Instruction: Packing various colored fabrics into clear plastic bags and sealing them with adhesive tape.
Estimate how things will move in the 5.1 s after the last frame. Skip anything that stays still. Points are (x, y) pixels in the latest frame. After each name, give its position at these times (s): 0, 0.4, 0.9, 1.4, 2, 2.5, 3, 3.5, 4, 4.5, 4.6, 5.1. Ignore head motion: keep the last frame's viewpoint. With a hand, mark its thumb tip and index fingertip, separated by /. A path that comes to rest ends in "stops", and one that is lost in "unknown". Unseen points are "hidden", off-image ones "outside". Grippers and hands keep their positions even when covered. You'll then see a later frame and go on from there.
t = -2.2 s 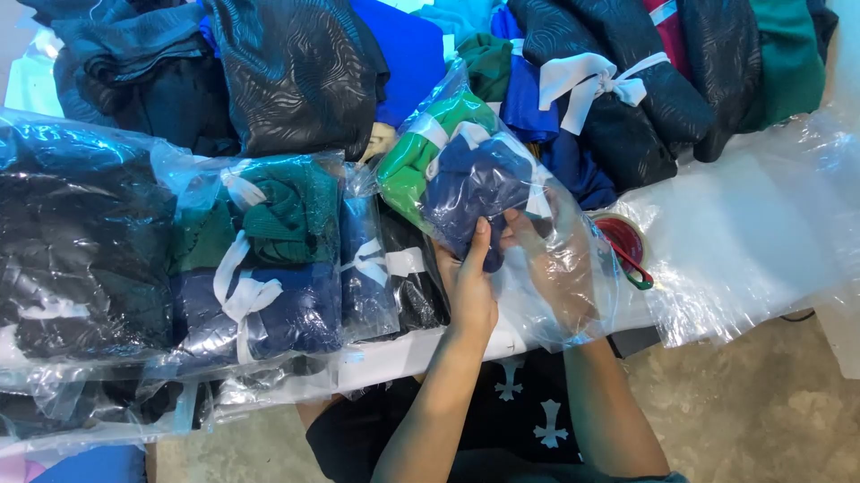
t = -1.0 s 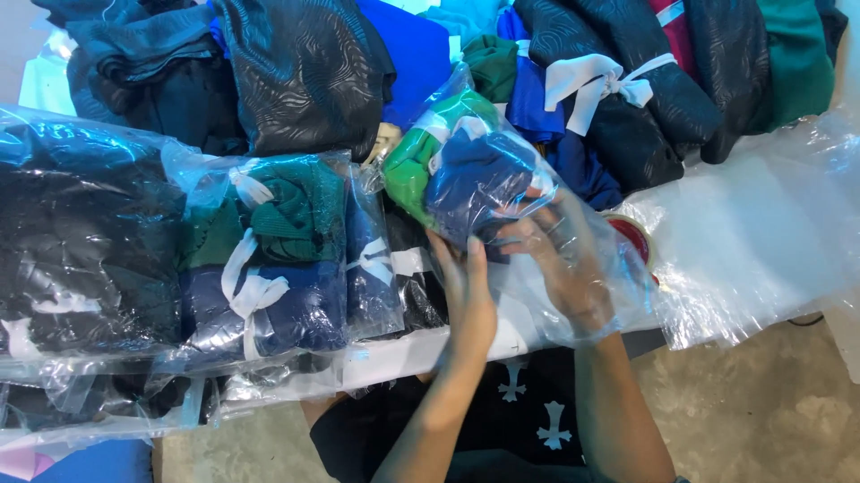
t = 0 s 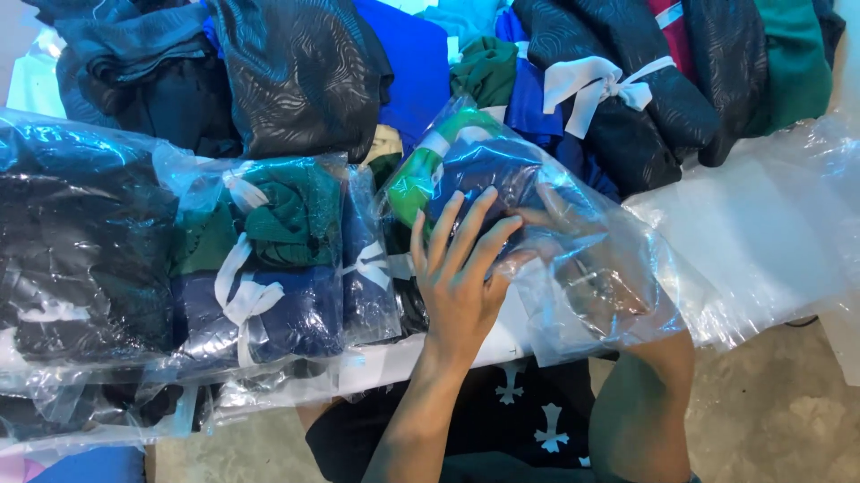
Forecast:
clear plastic bag with navy and green fabric bundles: (494, 188) (520, 215) (484, 220) (486, 229) (495, 248) (492, 245) (483, 240) (486, 228) stops
left hand: (536, 252)/(522, 224) (480, 237)/(471, 192) (421, 187)/(411, 163) (419, 186)/(422, 167) (456, 192)/(452, 187) (449, 203)/(423, 186) (430, 198)/(428, 195) (400, 188)/(412, 177) (470, 199)/(424, 194) (419, 191)/(429, 191) (441, 194)/(429, 199) (435, 193)/(431, 184)
right hand: (567, 290)/(551, 259) (535, 317)/(524, 279) (574, 160)/(598, 96) (524, 117)/(511, 71) (420, 172)/(424, 162) (420, 181)/(422, 177) (423, 130)/(428, 136) (500, 132)/(513, 107) (520, 143)/(521, 154) (523, 158)/(516, 154) (523, 157)/(523, 151) (536, 171)/(530, 151)

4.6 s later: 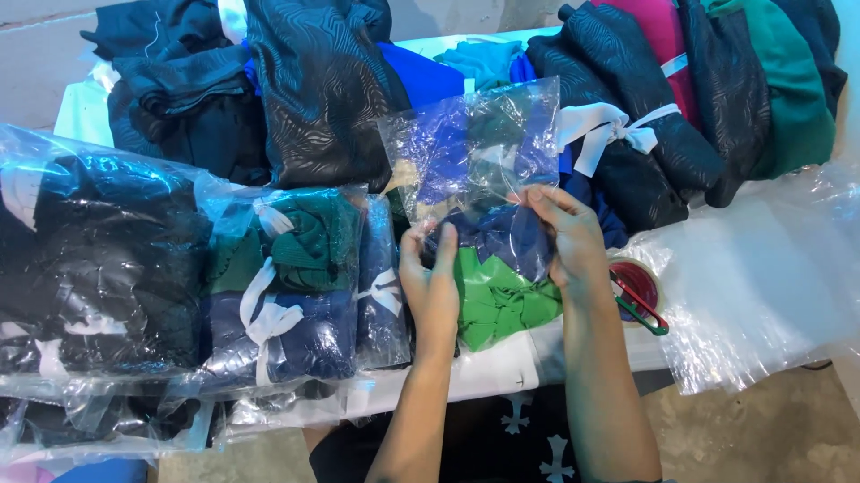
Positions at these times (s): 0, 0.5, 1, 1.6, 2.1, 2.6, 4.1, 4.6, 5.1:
clear plastic bag with navy and green fabric bundles: (497, 255) (497, 258) (497, 265) (497, 265) (498, 258) (492, 250) (501, 224) (470, 233) (465, 240)
left hand: (453, 226)/(442, 230) (447, 225)/(443, 216) (428, 220)/(430, 209) (370, 238)/(428, 236) (460, 258)/(448, 228) (468, 241)/(423, 211) (467, 253)/(487, 230) (529, 251)/(434, 192) (436, 254)/(418, 239)
right hand: (530, 193)/(530, 187) (542, 206)/(537, 188) (544, 202)/(545, 191) (549, 217)/(563, 227) (574, 187)/(562, 197) (534, 242)/(533, 210) (528, 223)/(538, 208) (536, 249)/(514, 207) (561, 204)/(522, 189)

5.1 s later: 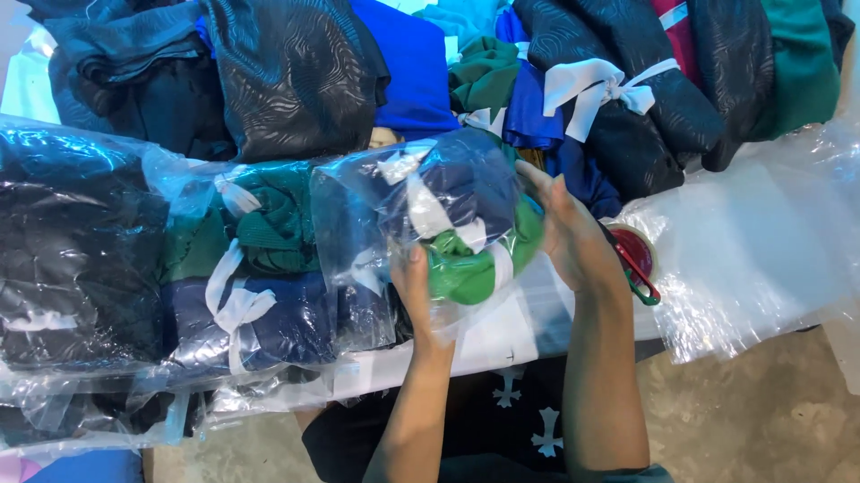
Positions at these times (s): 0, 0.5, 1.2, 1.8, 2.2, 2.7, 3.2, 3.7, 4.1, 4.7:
clear plastic bag with navy and green fabric bundles: (454, 217) (480, 210) (471, 191) (464, 184) (462, 224) stops
roll of clear tape with red core: (626, 256) (626, 256) (626, 256) (626, 256) (626, 256) (613, 258) (622, 229) (466, 180) (473, 168) (474, 169)
red and green thread snips: (633, 272) (633, 272) (633, 272) (633, 272) (633, 272) (661, 251) (709, 211) (600, 173) (533, 150) (530, 134)
left hand: (422, 234)/(404, 217) (374, 267)/(420, 211) (500, 215)/(507, 192) (490, 208)/(471, 166) (488, 209)/(472, 166) (628, 280)/(579, 232) (594, 245)/(569, 193) (491, 218)/(420, 150) (508, 217)/(406, 144) (513, 219)/(417, 140)
right hand: (556, 175)/(514, 160) (559, 182)/(531, 165) (525, 189)/(522, 171) (498, 186)/(492, 149) (499, 196)/(494, 154) (599, 293)/(636, 232) (573, 265)/(635, 186) (491, 212)/(497, 154) (528, 182)/(518, 150) (543, 160)/(513, 143)

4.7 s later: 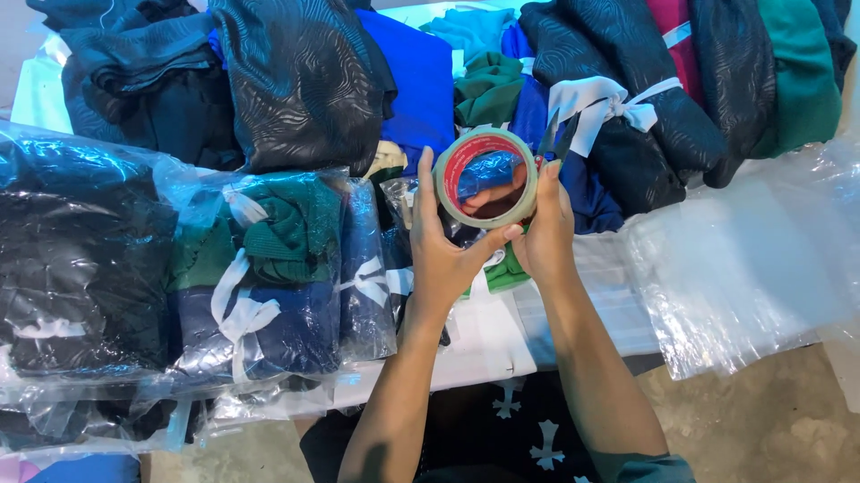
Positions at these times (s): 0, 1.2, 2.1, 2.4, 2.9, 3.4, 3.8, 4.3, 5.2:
roll of clear tape with red core: (486, 178) (468, 185) (495, 182) (499, 190) (492, 188) (501, 190) (500, 192) (498, 192) (476, 171)
red and green thread snips: (551, 148) (513, 161) (551, 164) (553, 165) (543, 166) (542, 160) (541, 158) (552, 160) (517, 207)
left hand: (524, 229)/(429, 148) (508, 223)/(418, 183) (495, 217)/(461, 170) (516, 227)/(447, 157) (520, 231)/(460, 169) (509, 229)/(473, 176) (504, 227)/(476, 180) (490, 222)/(462, 178) (492, 214)/(473, 212)
right hand: (554, 170)/(523, 152) (495, 212)/(485, 169) (562, 190)/(529, 194) (547, 191)/(530, 158) (536, 203)/(515, 163) (564, 187)/(522, 167) (570, 188)/(522, 185) (549, 191)/(528, 150) (518, 197)/(502, 191)

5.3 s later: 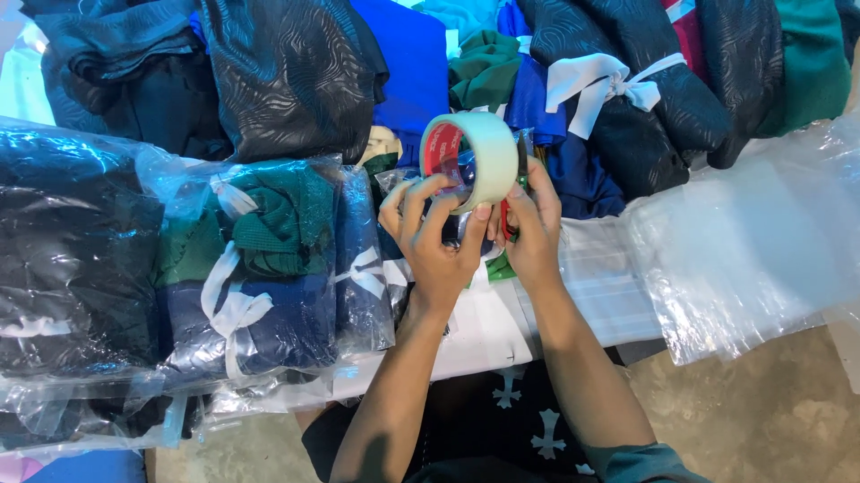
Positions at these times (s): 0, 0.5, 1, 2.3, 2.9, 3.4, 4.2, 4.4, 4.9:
left hand: (488, 200)/(469, 205) (469, 199)/(456, 189) (470, 197)/(465, 183) (479, 201)/(474, 190) (480, 200)/(477, 189) stops
right hand: (516, 188)/(502, 160) (499, 201)/(476, 186) (498, 193)/(480, 189) (507, 187)/(491, 184) (510, 186)/(492, 187) (508, 184)/(497, 197) (502, 187)/(496, 197) stops

